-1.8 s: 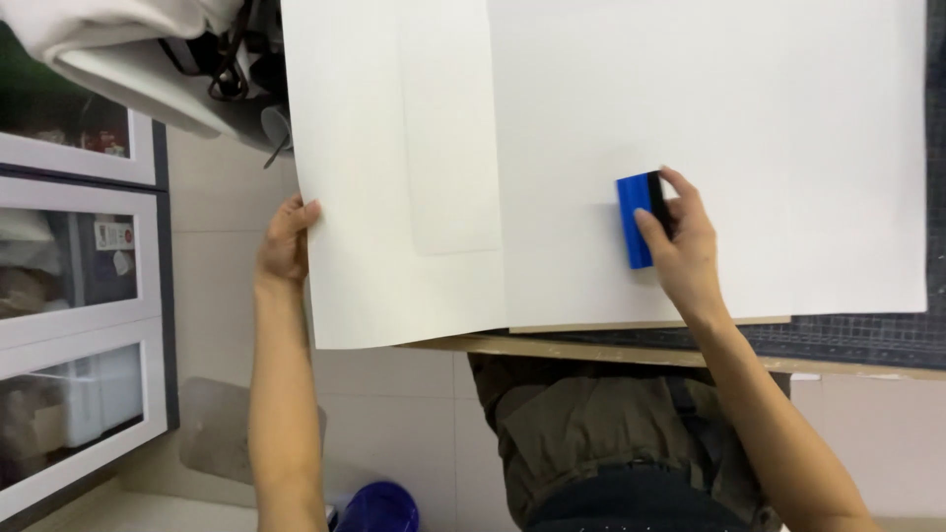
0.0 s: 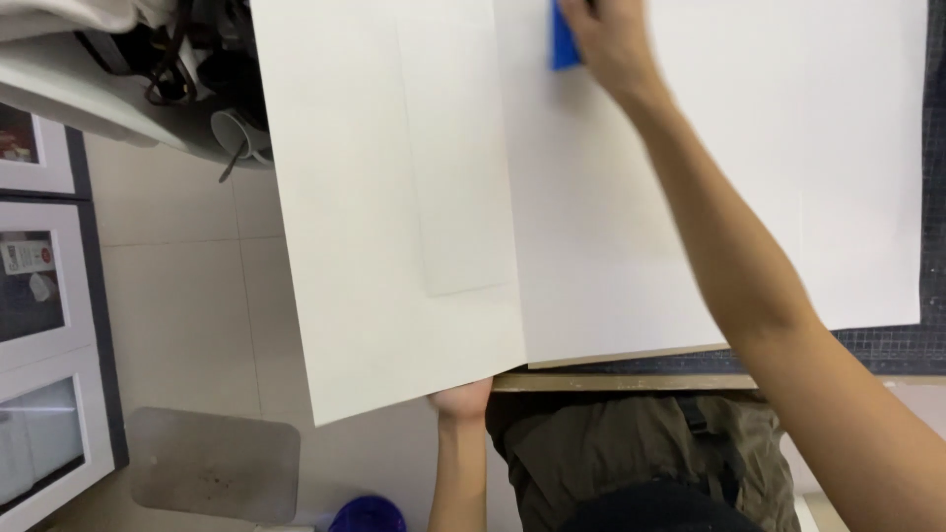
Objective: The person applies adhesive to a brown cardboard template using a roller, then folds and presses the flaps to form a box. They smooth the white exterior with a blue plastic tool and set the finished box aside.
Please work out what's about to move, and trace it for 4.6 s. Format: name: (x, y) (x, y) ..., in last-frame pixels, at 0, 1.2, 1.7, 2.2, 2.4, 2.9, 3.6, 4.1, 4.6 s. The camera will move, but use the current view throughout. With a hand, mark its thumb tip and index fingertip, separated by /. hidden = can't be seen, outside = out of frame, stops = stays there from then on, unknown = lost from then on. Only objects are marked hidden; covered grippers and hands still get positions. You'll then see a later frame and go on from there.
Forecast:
blue plastic squeegee: hidden (769, 240) (603, 260) (494, 294) (742, 219) (793, 53) (591, 35) (583, 94) outside
large white sheet with cardboard backing: (606, 155) (603, 166) (593, 163) (602, 160) (602, 160) (590, 158) (631, 147) (664, 148) (664, 148)
left hand: (416, 426)/(455, 382) (635, 356)/(663, 360) (644, 353)/(670, 355) (684, 434)/(673, 468) (658, 89)/(667, 86) outside outside outside (602, 376)/(609, 356)

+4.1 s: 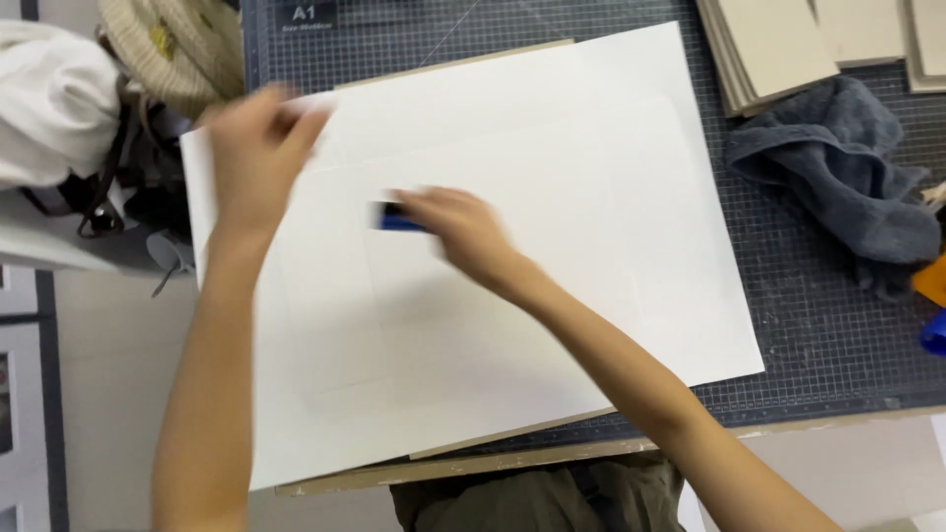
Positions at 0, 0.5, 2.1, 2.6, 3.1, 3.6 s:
blue plastic squeegee: (402, 217) (837, 291) stops
large white sheet with cardboard backing: (473, 251) (473, 251) (475, 314) (591, 293) hidden hidden
left hand: (325, 117)/(299, 156) (474, 461)/(493, 437) outside (462, 477)/(462, 453) (581, 440)/(596, 418) (555, 434)/(568, 419)
right hand: (458, 225)/(410, 200) (715, 362)/(700, 351) (466, 481)/(469, 403) outside unknown

